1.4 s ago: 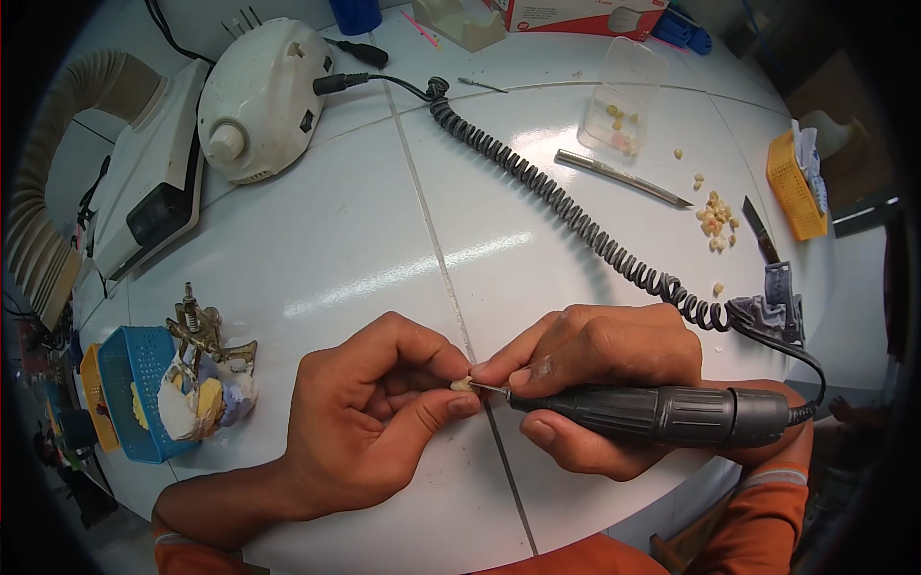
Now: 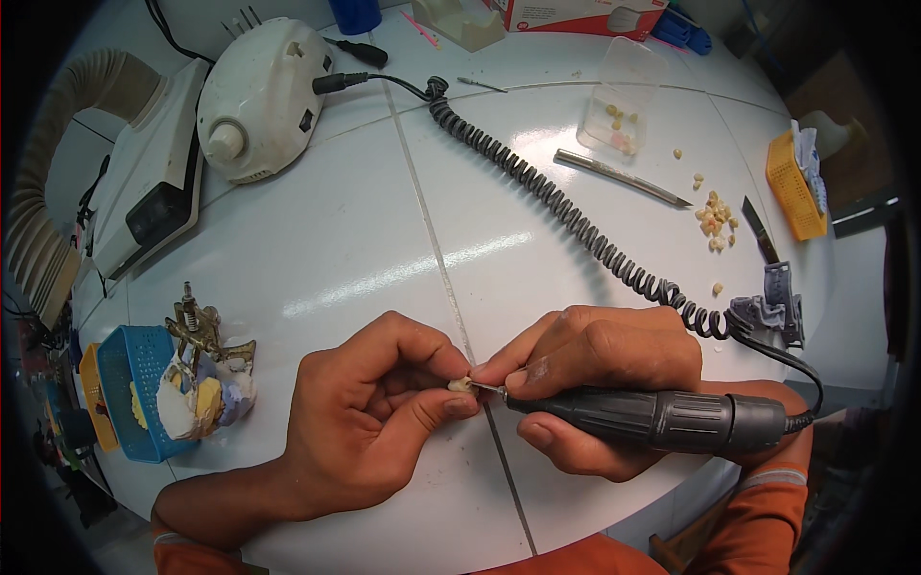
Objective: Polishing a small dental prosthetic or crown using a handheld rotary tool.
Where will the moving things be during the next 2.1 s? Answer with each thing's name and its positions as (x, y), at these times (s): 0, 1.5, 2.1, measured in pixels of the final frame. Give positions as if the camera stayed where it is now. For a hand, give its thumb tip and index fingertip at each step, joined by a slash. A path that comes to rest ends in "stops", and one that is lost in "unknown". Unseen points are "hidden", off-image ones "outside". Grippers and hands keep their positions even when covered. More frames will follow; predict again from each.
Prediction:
right hand: (523, 422)/(526, 393) (525, 413)/(527, 371) (520, 420)/(530, 374)

